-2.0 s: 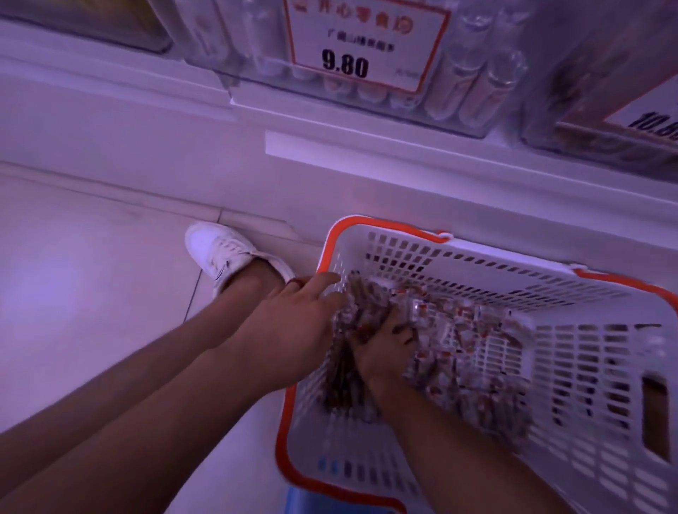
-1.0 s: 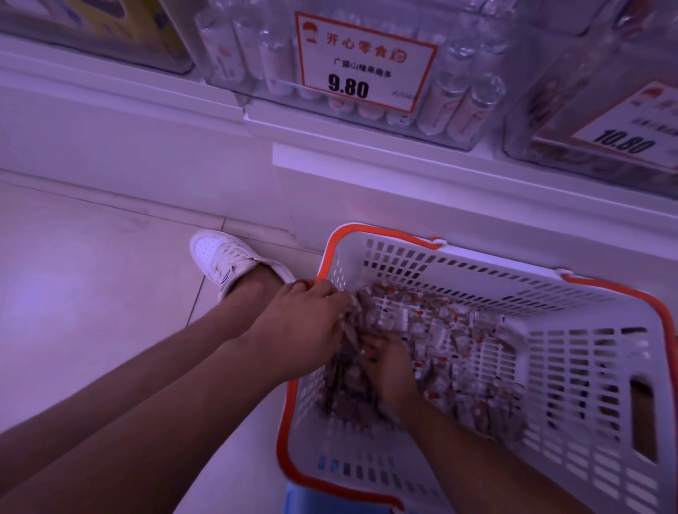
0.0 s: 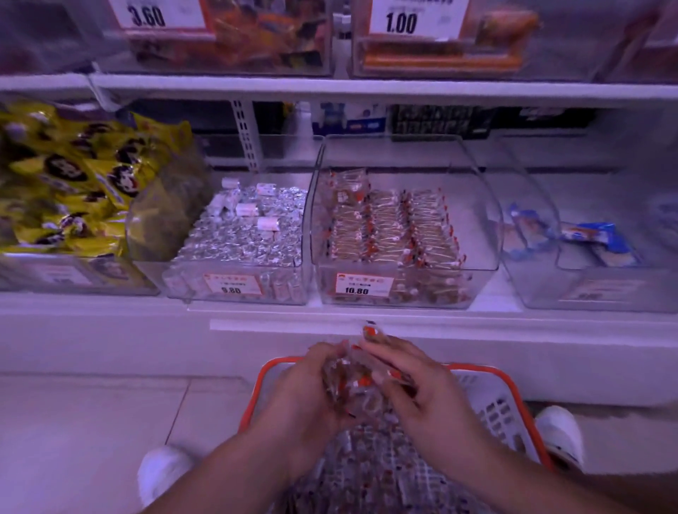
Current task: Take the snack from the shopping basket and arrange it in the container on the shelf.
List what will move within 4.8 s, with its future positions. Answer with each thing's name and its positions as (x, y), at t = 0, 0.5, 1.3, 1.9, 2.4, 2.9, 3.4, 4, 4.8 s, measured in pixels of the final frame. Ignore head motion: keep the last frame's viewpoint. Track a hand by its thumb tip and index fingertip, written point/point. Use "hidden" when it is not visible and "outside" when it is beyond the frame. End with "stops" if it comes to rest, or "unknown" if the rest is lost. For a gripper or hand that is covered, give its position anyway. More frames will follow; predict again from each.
bunch of clear-wrapped brown snacks: (356, 379) (342, 341) (349, 328) (381, 326) (354, 311) (350, 232) (354, 194) (351, 191) (347, 189)
left hand: (355, 348)/(375, 354) (359, 327)/(369, 325) (352, 317)/(348, 299) (356, 305)/(372, 315) (379, 299)/(373, 308) (334, 250)/(308, 215) (314, 252)/(299, 209) (316, 255)/(304, 216) (312, 255)/(302, 213)
right hand: (376, 370)/(354, 341) (348, 393)/(340, 313) (360, 348)/(380, 299) (395, 334)/(376, 328) (362, 330)/(335, 318) (355, 253)/(342, 229) (352, 216)/(351, 181) (346, 212)/(342, 179) (348, 213)/(338, 175)

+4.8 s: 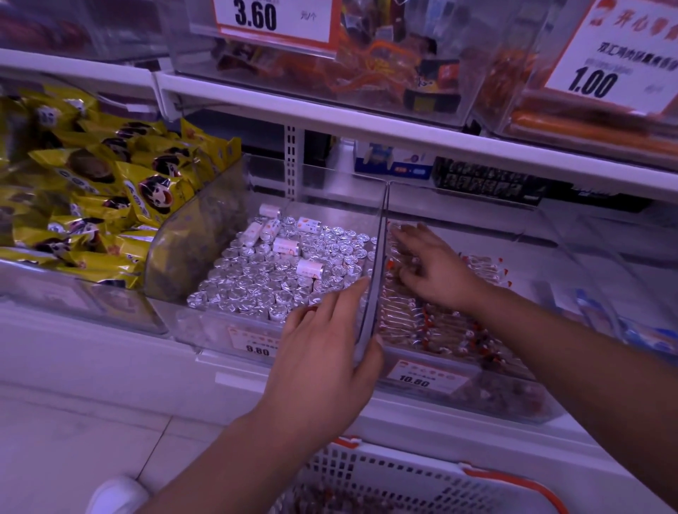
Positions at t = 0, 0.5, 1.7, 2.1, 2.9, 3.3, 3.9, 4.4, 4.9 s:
left hand: (376, 334)/(369, 276) (374, 338)/(369, 278) outside outside outside outside outside outside (404, 486)/(424, 494)
right hand: (401, 271)/(396, 225) (400, 270)/(399, 240) outside outside outside outside outside outside outside/(421, 475)

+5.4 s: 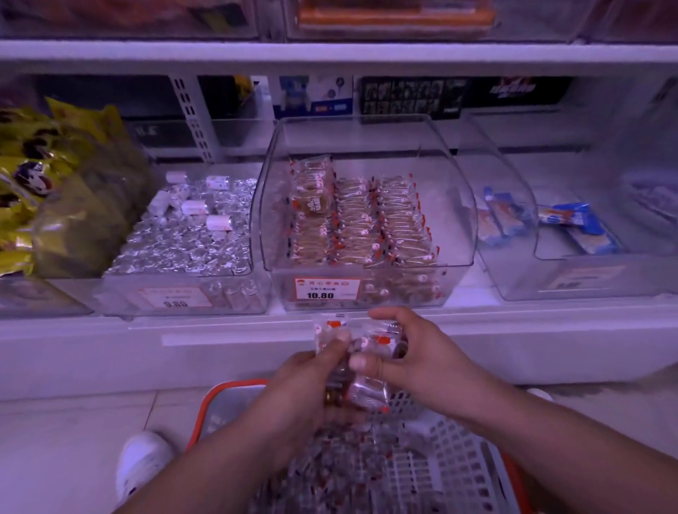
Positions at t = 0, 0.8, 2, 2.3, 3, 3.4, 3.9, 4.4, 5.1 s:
bunch of clear-wrapped brown snacks: (360, 358) (338, 335) (360, 327) (348, 327) (316, 296) (318, 308) (317, 300) (310, 203) (305, 200)
left hand: (352, 335)/(365, 360) (330, 337)/(337, 333) (319, 306)/(343, 319) (325, 301)/(357, 301) (287, 272)/(322, 278) (286, 288)/(319, 293) (257, 277)/(328, 284) (254, 241)/(247, 219) (264, 250)/(247, 214)
right hand: (347, 358)/(362, 317) (364, 332)/(370, 323) (378, 314)/(357, 318) (353, 322)/(327, 320) (331, 313)/(334, 288) (318, 313)/(308, 297) (305, 323)/(294, 299) (304, 235)/(300, 185) (304, 238)/(288, 187)

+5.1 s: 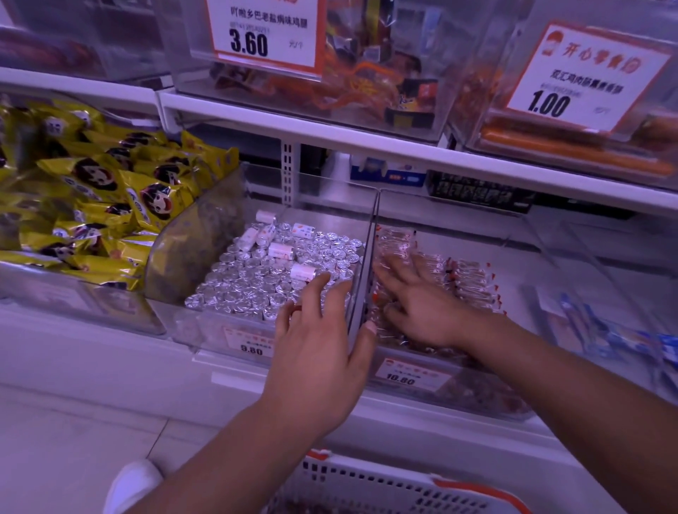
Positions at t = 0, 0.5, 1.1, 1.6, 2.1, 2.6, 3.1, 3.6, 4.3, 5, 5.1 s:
left hand: (366, 322)/(351, 280) (370, 321)/(357, 289) (358, 346)/(368, 310) outside outside outside outside outside outside outside (372, 507)/outside
right hand: (382, 307)/(376, 253) (380, 304)/(376, 260) (477, 300)/(460, 259) outside outside outside outside outside outside outside outside

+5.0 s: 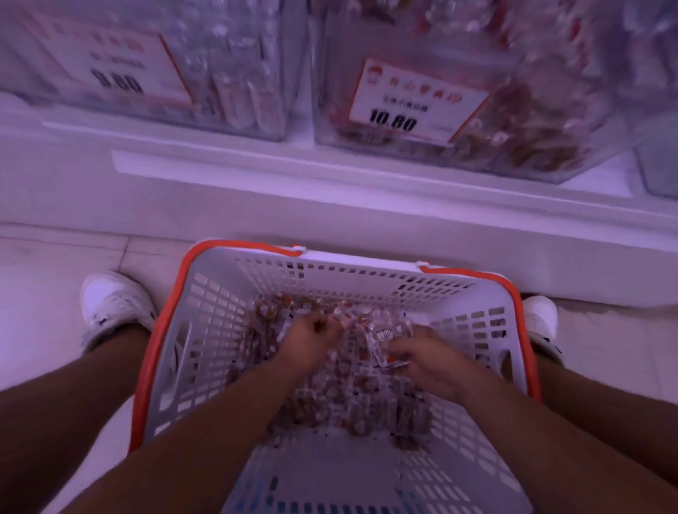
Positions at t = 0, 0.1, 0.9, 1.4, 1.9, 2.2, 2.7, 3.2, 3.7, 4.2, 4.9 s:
bunch of clear-wrapped brown snacks: (373, 337) (374, 312) (399, 218) (390, 201) (391, 204) (408, 206) (415, 205) (441, 199) outside outside outside
left hand: (341, 324)/(332, 342) (352, 291)/(345, 313) (420, 176)/(439, 183) (415, 202)/(416, 153) (398, 201)/(382, 132) (404, 157)/(407, 166) (387, 125)/(416, 190) (380, 12)/(411, 135) outside outside outside
right hand: (381, 351)/(376, 341) (383, 323)/(372, 314) (435, 208)/(456, 148) (428, 224)/(431, 218) (432, 229)/(399, 221) (435, 213)/(416, 188) (444, 198)/(413, 182) (430, 204)/(377, 138) (372, 33)/outside (381, 65)/outside (389, 49)/outside

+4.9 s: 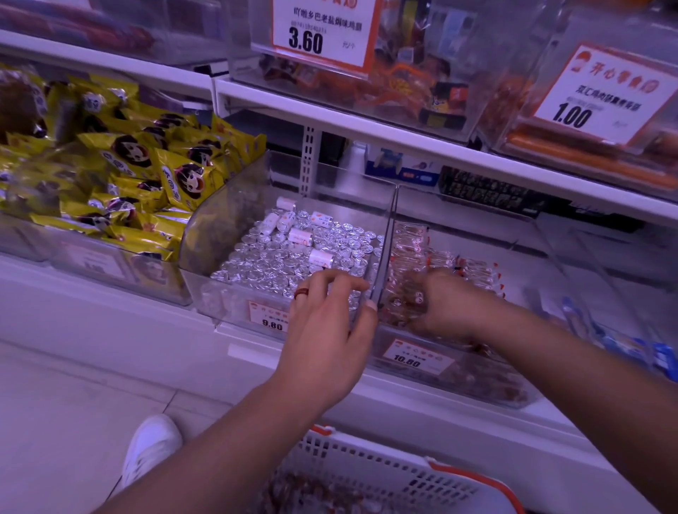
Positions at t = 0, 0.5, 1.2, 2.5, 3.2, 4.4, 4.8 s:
left hand: (366, 300)/(367, 284) (368, 304)/(370, 285) (369, 303)/(371, 286) (392, 409)/(402, 404) outside outside outside
right hand: (408, 326)/(403, 277) (395, 329)/(399, 277) (403, 320)/(398, 283) (417, 477)/(404, 462) outside outside outside

